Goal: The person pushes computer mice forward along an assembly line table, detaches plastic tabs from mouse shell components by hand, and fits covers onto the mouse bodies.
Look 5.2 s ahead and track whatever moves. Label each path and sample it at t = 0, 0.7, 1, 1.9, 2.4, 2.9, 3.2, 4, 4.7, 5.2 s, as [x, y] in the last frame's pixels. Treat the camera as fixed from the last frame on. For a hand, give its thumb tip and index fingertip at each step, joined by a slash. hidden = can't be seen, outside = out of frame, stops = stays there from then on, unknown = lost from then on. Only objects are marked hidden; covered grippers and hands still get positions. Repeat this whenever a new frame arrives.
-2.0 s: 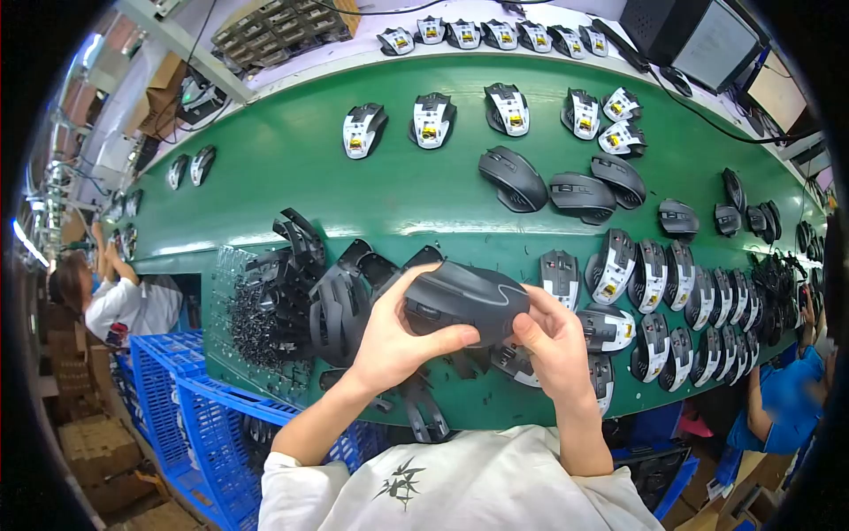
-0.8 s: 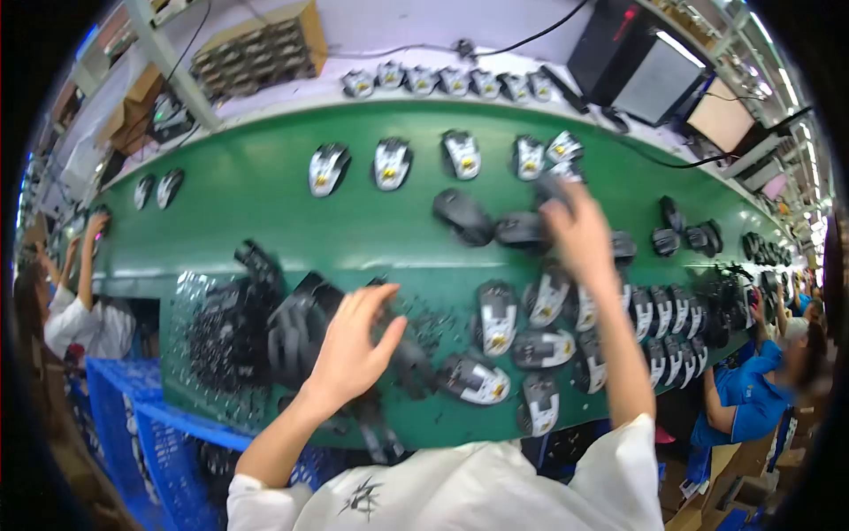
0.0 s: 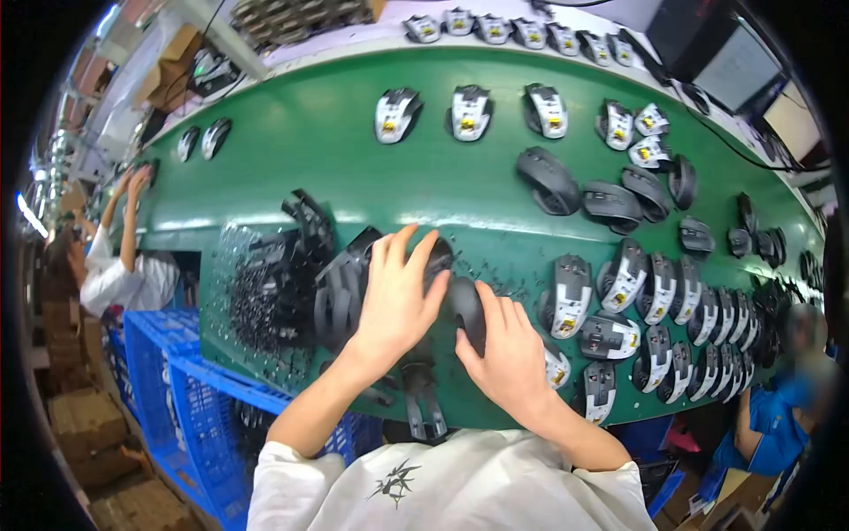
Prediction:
black mouse top cover: [468, 315] [473, 319] [485, 320] [487, 322] [516, 332] [664, 160] [651, 158] [455, 283] [437, 274] [430, 261]
black and white mouse body: [649, 153] [649, 153] [649, 153] [649, 153] [649, 153] [649, 153] [651, 159] [440, 294] [428, 284] [424, 274]
left hand: [438, 277]/[432, 236] [485, 323]/[489, 291] [478, 318]/[478, 294] [480, 329]/[479, 298] [478, 343]/[486, 319] [481, 326]/[488, 311] [471, 325]/[481, 310] [431, 302]/[450, 235] [431, 286]/[442, 235] [404, 286]/[427, 228]
right hand: [456, 334]/[480, 288] [476, 350]/[500, 296] [481, 334]/[511, 306] [483, 340]/[501, 297] [539, 339]/[542, 294] [668, 139]/[672, 161] [655, 150]/[666, 164] [434, 330]/[442, 246] [418, 317]/[447, 246] [455, 313]/[454, 275]

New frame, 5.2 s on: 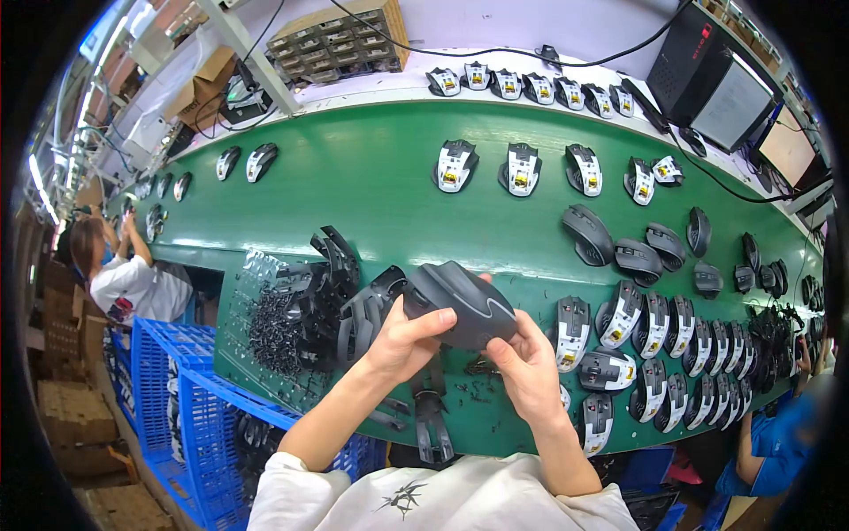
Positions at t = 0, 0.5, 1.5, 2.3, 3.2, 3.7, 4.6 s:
black mouse top cover: [460, 301] [456, 295] [556, 244] stops
black and white mouse body: [458, 312] [454, 304] [556, 249] stops
black mouse top cover: hidden hidden [448, 304] [467, 318] [475, 346] [651, 226] [651, 184]
left hand: [451, 321]/[468, 273] [443, 286]/[462, 271] [447, 319]/[442, 282] [450, 328]/[455, 304] [480, 339]/[478, 318] [478, 373]/[485, 353] [481, 336]/[490, 324]
right hand: [489, 345]/[487, 314] [475, 336]/[509, 282] [502, 326]/[519, 276] [491, 321]/[461, 328] [468, 363]/[483, 317] [637, 223]/[654, 211] [634, 175]/[663, 191]

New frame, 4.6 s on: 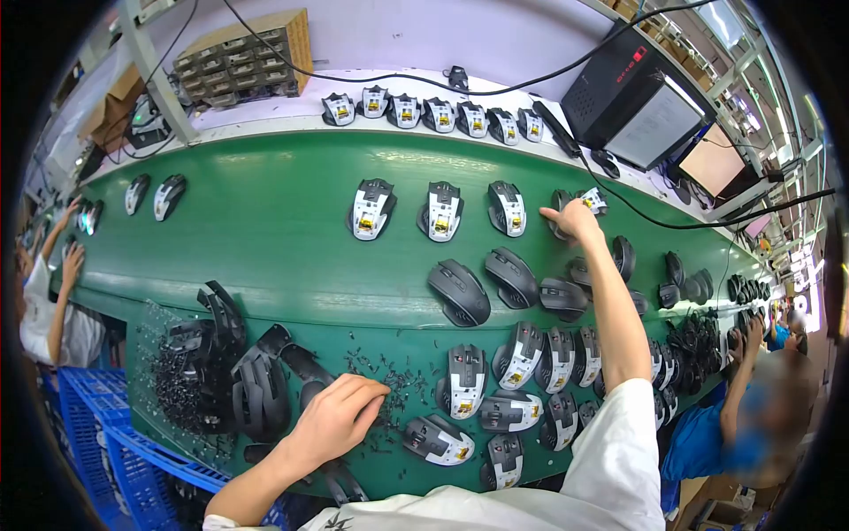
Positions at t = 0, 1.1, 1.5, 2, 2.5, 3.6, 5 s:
black mouse top cover: [562, 212] [384, 398] [388, 400] [377, 398] [377, 394] [426, 267] [441, 283]
black and white mouse body: [561, 219] [386, 403] [391, 406] [384, 401] [383, 400] [425, 271] [440, 286]
black and white mouse body: [371, 208] [371, 208] [371, 208] [371, 208] [371, 208] [371, 208] [343, 202]
black and white mouse body: [442, 211] [442, 211] [442, 211] [442, 211] [442, 211] [442, 211] [398, 192]
black and white mouse body: [593, 200] [593, 200] [593, 200] [593, 200] [593, 200] [593, 200] [494, 196]
left hand: [377, 404]/[385, 393] [363, 418]/[371, 375] [381, 433]/[373, 377] [356, 416]/[365, 380] [346, 396]/[365, 371] [332, 373]/[344, 356] [415, 209]/[405, 177]
right hand: [544, 206]/[576, 221] [400, 417]/[403, 361] [424, 424]/[419, 386] [424, 407]/[412, 382] [423, 405]/[411, 387] [410, 302]/[434, 266] [484, 190]/[499, 167]

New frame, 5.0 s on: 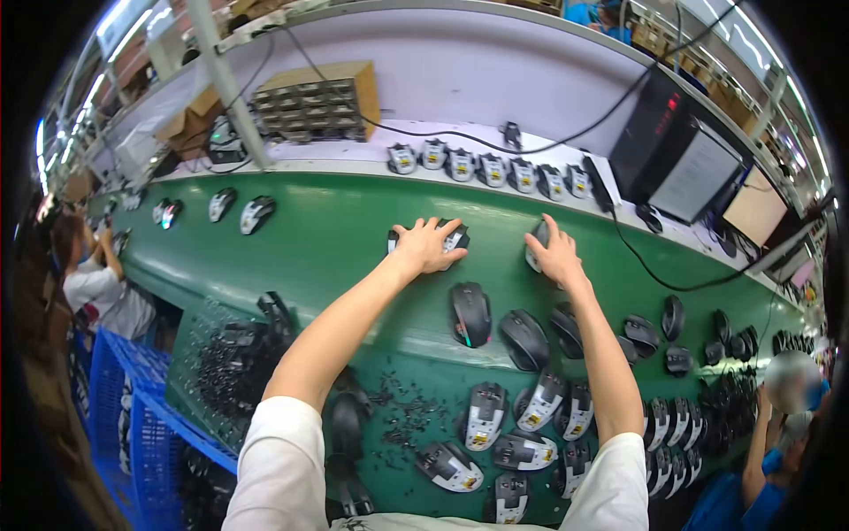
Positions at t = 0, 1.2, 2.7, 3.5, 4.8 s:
black and white mouse body: [401, 240] [265, 273] stops
black and white mouse body: [451, 236] [297, 253] stops
black and white mouse body: [537, 246] [325, 269] [403, 327] stops
black mouse top cover: hidden hidden [344, 370] [349, 440] [371, 434]
left hand: [463, 253]/[457, 224] [341, 295]/[323, 243] [365, 433]/[352, 399] [345, 415]/[354, 398] [352, 421]/[366, 414]
right hand: [528, 240]/[544, 219] [333, 275]/[348, 264] [355, 368]/[364, 351] [366, 457]/[354, 450] [361, 445]/[372, 416]

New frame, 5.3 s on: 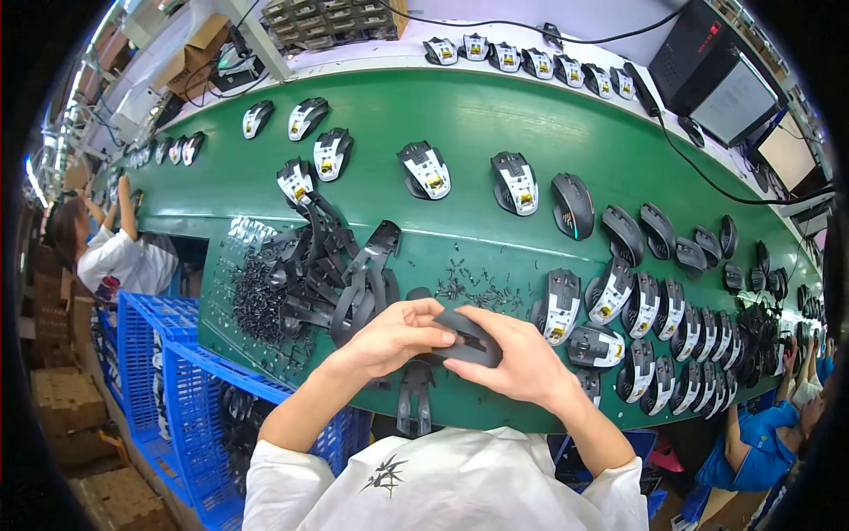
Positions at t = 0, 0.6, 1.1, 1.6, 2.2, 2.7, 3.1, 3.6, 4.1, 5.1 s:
black and white mouse body: [515, 183] [515, 183] [509, 181] [435, 305] [451, 308] [457, 327] [465, 321] [458, 314] [554, 201] [556, 216]
black mouse top cover: [466, 339] [511, 177] [515, 176] [442, 296] [449, 298] [452, 317] [462, 327] [455, 322] [552, 196] [557, 211]
black mouse top cover: [415, 398] [415, 398] [415, 398] [415, 398] [415, 398] [415, 398] [415, 398] [415, 398] [415, 398] [452, 366]
left hand: [445, 338]/[453, 318] [452, 327]/[457, 313] [444, 315]/[452, 291] [421, 301]/[433, 275] [435, 324]/[438, 291] [431, 300]/[451, 290] [435, 311]/[440, 286] [432, 311]/[434, 289] [442, 379]/[447, 345] [441, 364]/[442, 346]
right hand: [462, 363]/[463, 314] [503, 179]/[531, 164] [499, 192]/[534, 166] [445, 327]/[453, 269] [481, 320]/[476, 294] [459, 331]/[463, 293] [486, 312]/[448, 325] [466, 326]/[464, 292] [545, 222]/[560, 190] [472, 356]/[470, 344]

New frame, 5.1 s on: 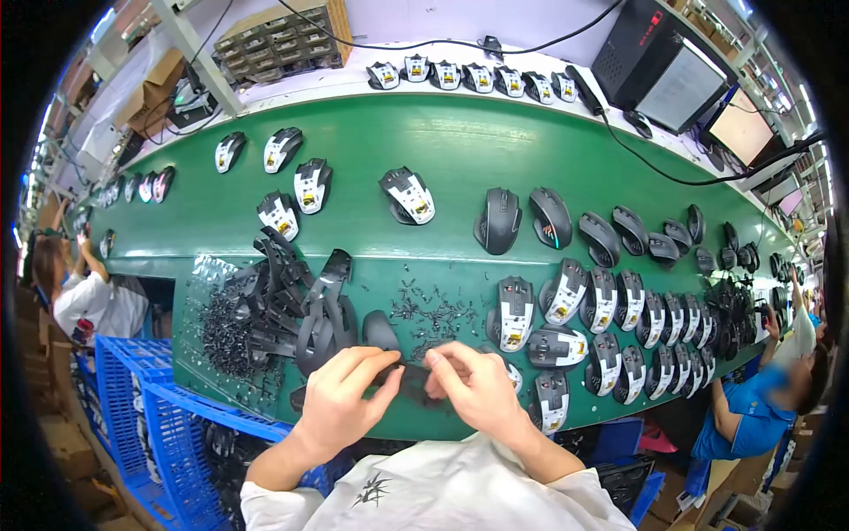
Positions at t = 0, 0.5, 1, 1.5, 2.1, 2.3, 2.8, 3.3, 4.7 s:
black and white mouse body: [407, 195] [407, 195] [407, 195] [407, 195] [407, 195] [404, 205] [372, 228] [425, 320] [431, 229]
black mouse top cover: [414, 382] [445, 312] [421, 365] [415, 380] [413, 197] [410, 194] [389, 216] [437, 307] [430, 226]
left hand: [397, 380]/[395, 363] [429, 407]/[422, 377] [381, 339]/[400, 332] [410, 379]/[418, 363] [438, 332]/[441, 312] [437, 317]/[440, 302] [382, 279]/[370, 259] [429, 334]/[431, 302] [390, 347]/[381, 322]
right hand: [427, 370]/[426, 359] [460, 328]/[445, 314] [408, 383]/[431, 354] [401, 397]/[421, 365] [405, 203]/[432, 174] [397, 208]/[431, 175] [403, 245]/[403, 198] [477, 325]/[469, 296] [405, 346]/[406, 316]

